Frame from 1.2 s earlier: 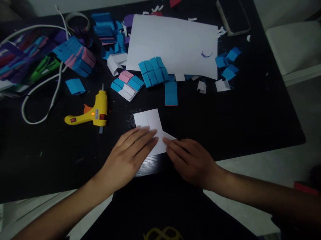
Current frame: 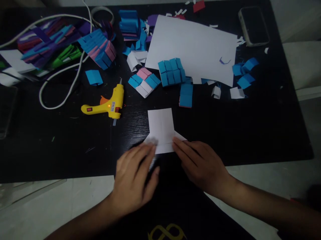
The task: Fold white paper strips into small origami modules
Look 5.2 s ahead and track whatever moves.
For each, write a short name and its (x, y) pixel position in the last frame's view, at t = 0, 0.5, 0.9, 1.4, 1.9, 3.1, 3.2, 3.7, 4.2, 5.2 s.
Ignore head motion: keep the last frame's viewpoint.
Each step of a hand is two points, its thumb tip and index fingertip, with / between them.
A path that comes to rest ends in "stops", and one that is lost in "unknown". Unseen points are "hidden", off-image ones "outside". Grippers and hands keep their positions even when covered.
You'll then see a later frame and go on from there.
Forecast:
left hand: (154, 165)/(156, 149) (147, 160)/(150, 146) (148, 160)/(151, 146) (147, 160)/(151, 145) (148, 159)/(150, 146) (150, 162)/(157, 147) (151, 160)/(158, 149) (156, 152)/(164, 145) (158, 152)/(171, 141) (169, 146)/(174, 137)
right hand: (183, 155)/(174, 146) (167, 151)/(159, 142) (166, 151)/(156, 142) (165, 150)/(155, 140) (159, 146)/(152, 136) (165, 154)/(159, 144) (166, 159)/(159, 147) (174, 147)/(170, 136) (178, 147)/(172, 136) (182, 140)/(177, 132)

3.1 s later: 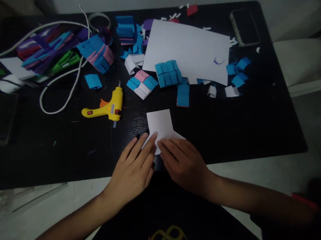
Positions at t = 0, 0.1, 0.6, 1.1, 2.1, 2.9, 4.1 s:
folded white origami paper: (161, 134) (161, 134) (161, 133) (161, 133) (161, 133) (157, 118) (153, 133)
left hand: (150, 162)/(157, 147) (151, 160)/(158, 149) (156, 152)/(163, 144) (158, 151)/(170, 140) (168, 146)/(172, 136) (152, 119)/(145, 106) (152, 129)/(158, 124)
right hand: (165, 154)/(158, 144) (166, 158)/(159, 147) (173, 146)/(169, 135) (177, 146)/(171, 136) (181, 139)/(175, 132) (170, 111)/(166, 106) (161, 131)/(157, 128)

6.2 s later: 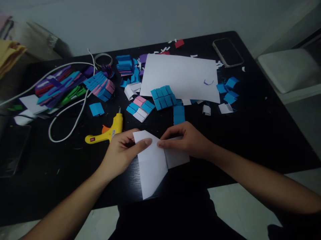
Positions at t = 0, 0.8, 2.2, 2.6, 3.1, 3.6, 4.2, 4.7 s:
folded white origami paper: (159, 160) (166, 171) (148, 138) (145, 143) (146, 148) (144, 151) (136, 140) (132, 135)
left hand: (152, 139)/(149, 146) (152, 147)/(152, 155) (151, 138)/(150, 135) (154, 140)/(149, 136) (154, 147)/(155, 146) (151, 148)/(150, 148) (145, 135)/(139, 131) (139, 129)/(133, 124)
right hand: (158, 146)/(158, 145) (160, 157)/(160, 155) (158, 136)/(158, 136) (157, 140)/(158, 137) (162, 145)/(161, 143) (164, 145)/(162, 143) (164, 134)/(164, 132) (170, 122)/(171, 127)

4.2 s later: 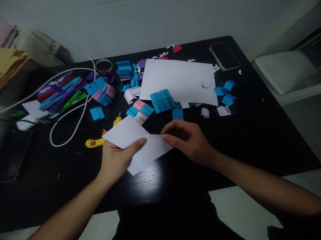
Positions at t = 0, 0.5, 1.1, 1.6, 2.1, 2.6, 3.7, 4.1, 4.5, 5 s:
folded white origami paper: (135, 144) (132, 139) (159, 150) (158, 157) (154, 155) (156, 155) (156, 154) (155, 153) (158, 156) (157, 156)
left hand: (144, 138)/(138, 135) (138, 133)/(132, 127) (136, 137)/(141, 122) (150, 144)/(151, 143) (145, 150)/(151, 150) (150, 150)/(151, 150) (150, 150)/(151, 148) (149, 148)/(150, 147) (151, 151)/(150, 150) (151, 150)/(151, 150)
right hand: (162, 138)/(163, 136) (169, 126)/(170, 130) (161, 140)/(164, 135) (159, 143)/(158, 139) (168, 137)/(156, 143) (158, 149)/(160, 144) (156, 158)/(157, 146) (164, 151)/(158, 142) (162, 156)/(152, 149) (163, 155)/(154, 152)

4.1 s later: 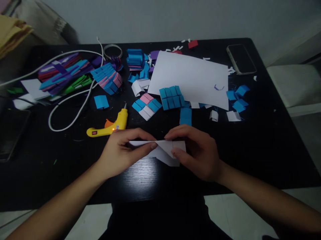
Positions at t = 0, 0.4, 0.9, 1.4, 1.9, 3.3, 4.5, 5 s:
folded white origami paper: (162, 151) (164, 154) (163, 154) (163, 156) (162, 155) (162, 152) (164, 131) (163, 137)
left hand: (155, 144)/(156, 143) (157, 148)/(156, 147) (157, 147)/(157, 147) (157, 147)/(157, 148) (156, 146)/(156, 149) (154, 145)/(155, 147) (155, 133)/(148, 130) (158, 140)/(155, 142)
right hand: (172, 149)/(167, 140) (168, 155)/(161, 146) (170, 154)/(162, 150) (168, 159)/(161, 152) (163, 152)/(162, 145) (165, 144)/(164, 142) (166, 141)/(166, 126) (164, 142)/(163, 135)

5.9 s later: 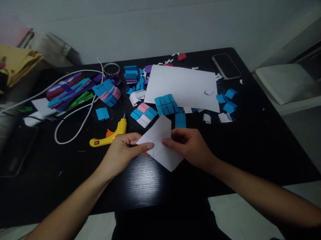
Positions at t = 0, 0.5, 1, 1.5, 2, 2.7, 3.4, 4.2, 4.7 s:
folded white origami paper: (161, 143) (164, 162) stops
left hand: (154, 144)/(150, 147) (159, 155)/(154, 146) (162, 181)/(162, 158) (155, 180)/(161, 159) (146, 172)/(154, 155) (151, 163)/(155, 149) (153, 171)/(156, 152) (154, 176)/(156, 157) (150, 174)/(152, 153)
right hand: (161, 143)/(162, 140) (167, 164)/(156, 157) (168, 168)/(158, 158) (166, 167)/(159, 156) (168, 167)/(157, 157) (169, 168)/(156, 159) (169, 168)/(157, 160) stops

